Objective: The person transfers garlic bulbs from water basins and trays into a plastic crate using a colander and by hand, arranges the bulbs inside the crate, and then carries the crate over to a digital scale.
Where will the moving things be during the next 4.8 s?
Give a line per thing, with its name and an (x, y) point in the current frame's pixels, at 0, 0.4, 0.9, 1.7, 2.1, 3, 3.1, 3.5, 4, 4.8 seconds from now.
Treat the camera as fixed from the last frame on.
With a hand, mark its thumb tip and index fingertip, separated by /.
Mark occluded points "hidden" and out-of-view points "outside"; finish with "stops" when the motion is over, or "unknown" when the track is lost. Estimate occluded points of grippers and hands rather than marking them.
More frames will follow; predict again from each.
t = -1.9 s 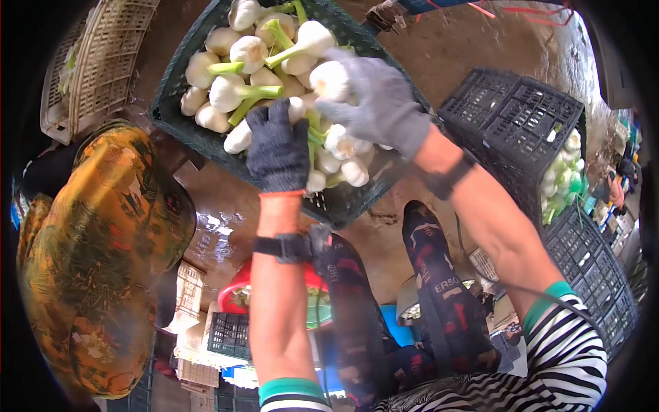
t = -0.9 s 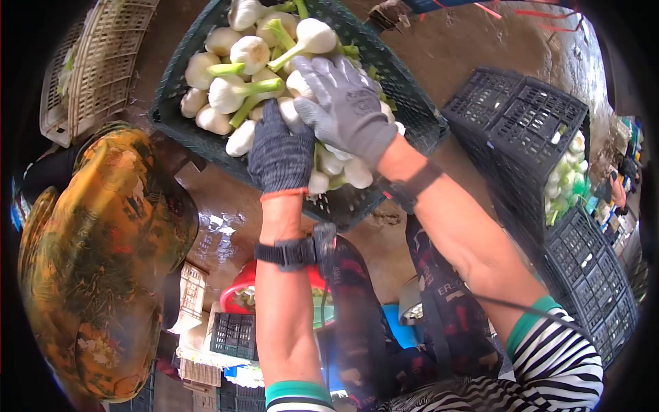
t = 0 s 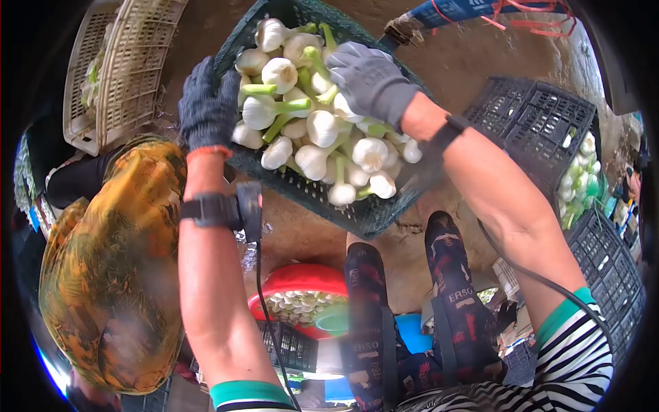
green plastic crate of garlic: (319, 122) (319, 122) (319, 122) (319, 122) (319, 122) (334, 118) (334, 123) (375, 267) (458, 369) (602, 220)
white garlic bulb: hidden hidden (446, 135) (412, 124) (401, 117) (611, 202) stops
left hand: (237, 78)/(216, 63) (272, 107)/(245, 87) (378, 142)/(368, 111) (323, 72)/(320, 56) (343, 68)/(329, 59) (232, 63)/(222, 63) (227, 74)/(219, 72) (211, 271)/(212, 269) outside (621, 195)/(611, 180)
right hand: (343, 84)/(335, 74) (351, 86)/(328, 66) (426, 137)/(446, 134) (408, 117)/(409, 109) (409, 131)/(410, 111) (415, 177)/(410, 179) (419, 182)/(416, 182) (504, 297)/(496, 306) (563, 355)/(558, 362) (604, 255)/(602, 265)

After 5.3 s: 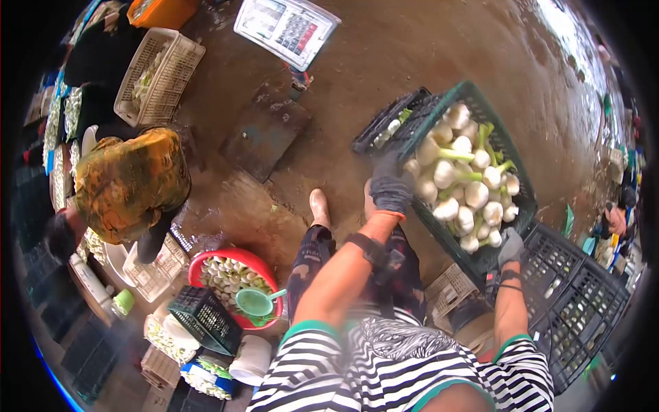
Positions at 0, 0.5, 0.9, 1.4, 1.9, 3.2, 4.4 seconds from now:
green plastic crate of garlic: (465, 180) (461, 175) (459, 166) (460, 170) (481, 171) (475, 140) (443, 132)
left hand: (413, 165)/(399, 152) (406, 166)/(396, 148) (398, 152)/(391, 138) (393, 155)/(388, 137) (393, 152)/(387, 135) (315, 333)/(308, 329) (270, 310)/(265, 311)
right hand: (507, 229)/(506, 237) (512, 226)/(512, 232) (511, 214)/(512, 223) (508, 217)/(507, 222) (503, 222)/(510, 224) (491, 216)/(499, 206) (295, 301)/(297, 299)

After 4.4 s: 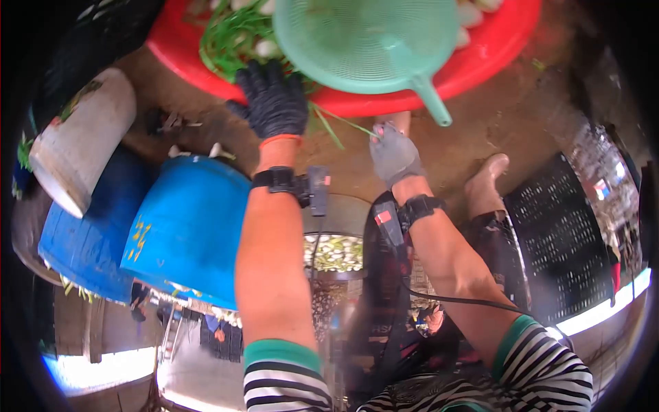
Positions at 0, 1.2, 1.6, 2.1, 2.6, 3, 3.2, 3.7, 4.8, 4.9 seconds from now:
green plastic crate of garlic: (571, 221) (571, 221) (571, 221) (571, 221) (571, 221) (571, 221) (571, 221) (571, 221) (561, 271) (563, 274)
green plastic string: (345, 122) hidden (576, 340) (530, 362) (590, 329) (568, 344) stops

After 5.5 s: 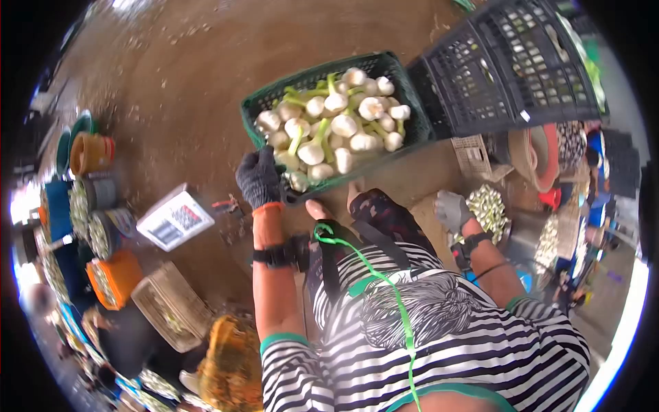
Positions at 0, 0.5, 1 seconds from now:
left hand: (267, 148)/(269, 157) (293, 133)/(293, 134) (416, 166)/(409, 144)
right hand: (438, 206)/(438, 199) (420, 142)/(410, 139) (436, 132)/(434, 138)

